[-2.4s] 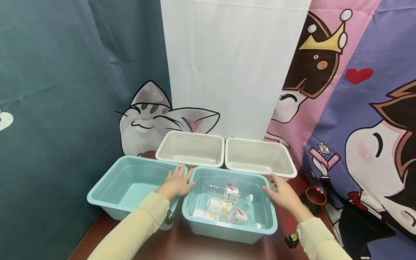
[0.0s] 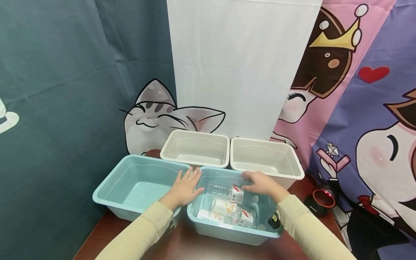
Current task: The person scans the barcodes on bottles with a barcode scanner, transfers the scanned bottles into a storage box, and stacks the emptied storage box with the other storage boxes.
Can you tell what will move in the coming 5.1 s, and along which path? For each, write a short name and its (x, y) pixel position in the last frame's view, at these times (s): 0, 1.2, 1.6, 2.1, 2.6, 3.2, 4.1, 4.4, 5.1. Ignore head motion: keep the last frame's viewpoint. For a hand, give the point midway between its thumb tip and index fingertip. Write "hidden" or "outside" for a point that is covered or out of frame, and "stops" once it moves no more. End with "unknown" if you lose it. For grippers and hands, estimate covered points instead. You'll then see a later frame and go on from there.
clear plastic bottle with red and white label: (233, 193) (232, 193) (232, 193) (232, 192) (231, 190) (230, 187) (228, 185) stops
right hand: (241, 183) (236, 196) (234, 198) (235, 199) (234, 194) (234, 189) (234, 187) (233, 186) (230, 191)

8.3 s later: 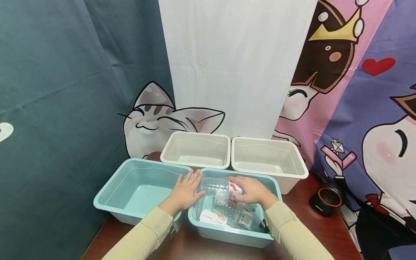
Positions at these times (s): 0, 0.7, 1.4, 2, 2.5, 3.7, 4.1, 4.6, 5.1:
clear plastic bottle with red and white label: (228, 189) (228, 188) (232, 185) (236, 179) (240, 178) (241, 178) stops
right hand: (230, 187) (230, 191) (235, 188) (237, 178) (240, 175) (237, 178) (237, 176) (238, 177) (240, 173)

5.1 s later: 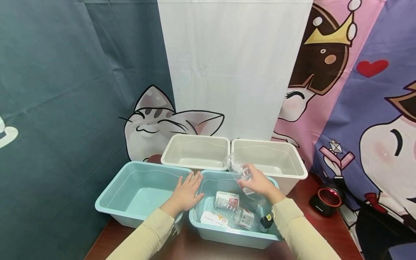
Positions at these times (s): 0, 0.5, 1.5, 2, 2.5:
clear plastic bottle with red and white label: (244, 177) (250, 173) (268, 165) (279, 162) (292, 161)
right hand: (240, 174) (247, 165) (270, 156) (281, 156) (294, 156)

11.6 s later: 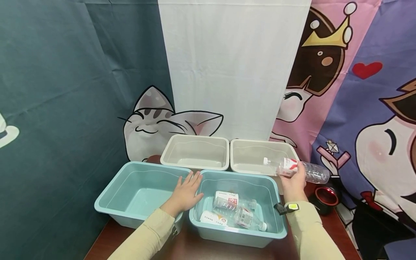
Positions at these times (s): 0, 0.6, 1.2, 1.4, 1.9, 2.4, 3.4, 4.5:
clear plastic bottle with red and white label: hidden (283, 164) (274, 162) (274, 162) (269, 157) (260, 168) stops

